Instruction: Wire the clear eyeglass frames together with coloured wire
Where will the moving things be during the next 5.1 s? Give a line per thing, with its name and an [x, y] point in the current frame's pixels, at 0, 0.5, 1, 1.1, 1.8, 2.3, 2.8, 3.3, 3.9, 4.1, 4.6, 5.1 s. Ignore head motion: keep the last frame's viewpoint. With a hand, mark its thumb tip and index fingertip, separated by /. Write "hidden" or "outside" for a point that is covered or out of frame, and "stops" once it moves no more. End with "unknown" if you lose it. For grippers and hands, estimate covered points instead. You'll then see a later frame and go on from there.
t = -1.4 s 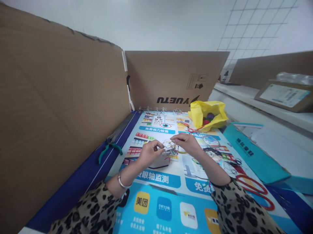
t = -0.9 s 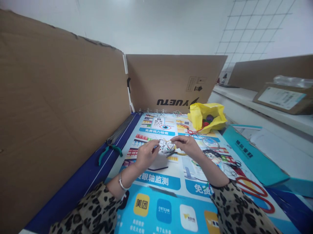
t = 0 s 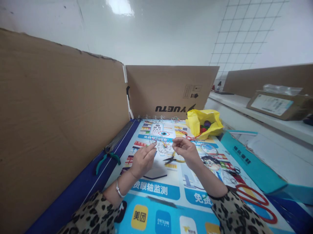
clear eyeglass frames bundled with coloured wire: [164, 147] [163, 152] [161, 155] [160, 155] [162, 156] [160, 154] [159, 151] [160, 152] [158, 147] stops
left hand: [153, 155]/[157, 150] [154, 149]/[155, 150] [154, 148]/[151, 151] [154, 149]/[151, 152] [157, 153]/[155, 154] [154, 151]/[152, 150] [156, 153]/[152, 147] [156, 155]/[153, 151] [161, 155]/[157, 149] [160, 153]/[155, 149] [157, 151]/[155, 150] [155, 150]/[152, 148]
right hand: [173, 147]/[173, 142] [170, 147]/[169, 148] [170, 148]/[168, 147] [170, 149]/[167, 147] [168, 149]/[165, 146] [169, 149]/[168, 144] [167, 150]/[167, 148] [163, 155]/[167, 152] [163, 153]/[162, 150] [163, 156]/[157, 151] [161, 160]/[156, 155] [164, 153]/[166, 147]

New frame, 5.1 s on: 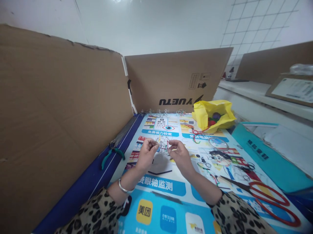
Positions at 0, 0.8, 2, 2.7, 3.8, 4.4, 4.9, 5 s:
left hand: [158, 146]/[155, 144] [163, 151]/[160, 150] [161, 148]/[159, 151] [158, 149]/[157, 148] [162, 150]/[161, 151] [160, 150]/[161, 148] [159, 147]/[156, 147] [159, 147]/[156, 146]
right hand: [169, 149]/[170, 143] [165, 155]/[165, 148] [170, 151]/[171, 141] [174, 149]/[177, 144] [165, 155]/[168, 151] [169, 152]/[175, 151] [175, 149]/[168, 141] [176, 149]/[167, 140]

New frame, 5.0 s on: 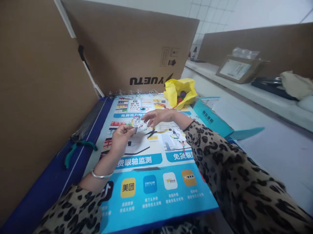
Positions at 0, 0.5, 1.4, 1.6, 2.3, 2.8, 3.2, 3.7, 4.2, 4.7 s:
clear eyeglass frames bundled with coloured wire: [137, 124] [139, 127] [144, 128] [143, 128] [144, 128] [145, 129] [146, 129] [141, 129] stops
left hand: [135, 129]/[132, 129] [136, 130]/[133, 130] [140, 132]/[136, 132] [140, 132]/[136, 132] [140, 133]/[137, 132] [139, 133]/[137, 131] [141, 133]/[137, 132] [138, 132]/[135, 132] [137, 131]/[135, 131] [139, 133]/[138, 131]
right hand: [152, 128]/[142, 121] [159, 128]/[158, 129] [179, 136]/[177, 136] [175, 133]/[176, 133] [171, 133]/[170, 131] [171, 136]/[169, 135] [167, 136]/[165, 137] [146, 133]/[147, 137] [148, 131]/[148, 134] [144, 133]/[143, 132]

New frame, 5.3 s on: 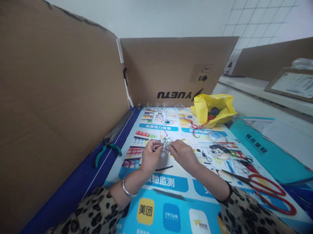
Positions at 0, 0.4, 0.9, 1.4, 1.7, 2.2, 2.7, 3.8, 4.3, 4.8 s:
clear eyeglass frames bundled with coloured wire: [166, 144] [166, 144] [167, 144] [167, 144] [168, 143] [170, 145] [171, 149] [169, 160] [169, 157] [167, 157]
left hand: [163, 146]/[160, 144] [164, 148]/[163, 145] [165, 149]/[163, 144] [163, 148]/[164, 146] [164, 148]/[165, 146] [165, 140]/[163, 138] [168, 139]/[164, 137] [171, 151]/[164, 146] [169, 148]/[162, 143] [169, 149]/[163, 142]
right hand: [170, 146]/[169, 148] [169, 147]/[167, 149] [170, 149]/[167, 153] [168, 149]/[166, 154] [169, 148]/[168, 152] [172, 143]/[172, 146] [173, 143]/[174, 147] [170, 147]/[169, 148] [171, 142]/[168, 144] [171, 148]/[169, 149]

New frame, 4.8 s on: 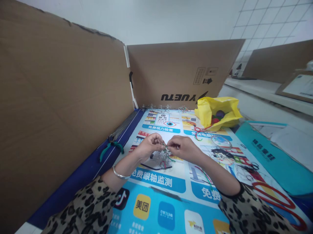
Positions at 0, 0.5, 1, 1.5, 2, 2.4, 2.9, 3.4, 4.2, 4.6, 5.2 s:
left hand: [166, 148]/[161, 142] [167, 147]/[161, 143] [165, 146]/[160, 142] [166, 146]/[161, 143] [166, 147]/[161, 143] [166, 147]/[161, 143] [165, 146]/[160, 144] [163, 145]/[161, 143] [161, 147]/[164, 148] stops

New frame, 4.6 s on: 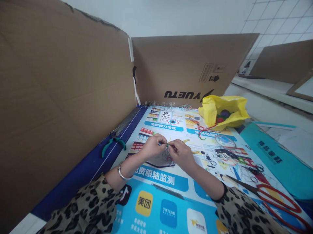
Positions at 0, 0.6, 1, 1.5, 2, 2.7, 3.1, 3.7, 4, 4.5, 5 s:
right hand: [171, 146]/[168, 147] [172, 146]/[168, 146] [174, 146]/[171, 148] [171, 147]/[169, 148] [170, 146]/[169, 148] [172, 149]/[171, 150] [172, 150]/[171, 152] [171, 147]/[169, 150] [170, 146]/[166, 145] [169, 150]/[166, 152] [171, 147]/[168, 149]

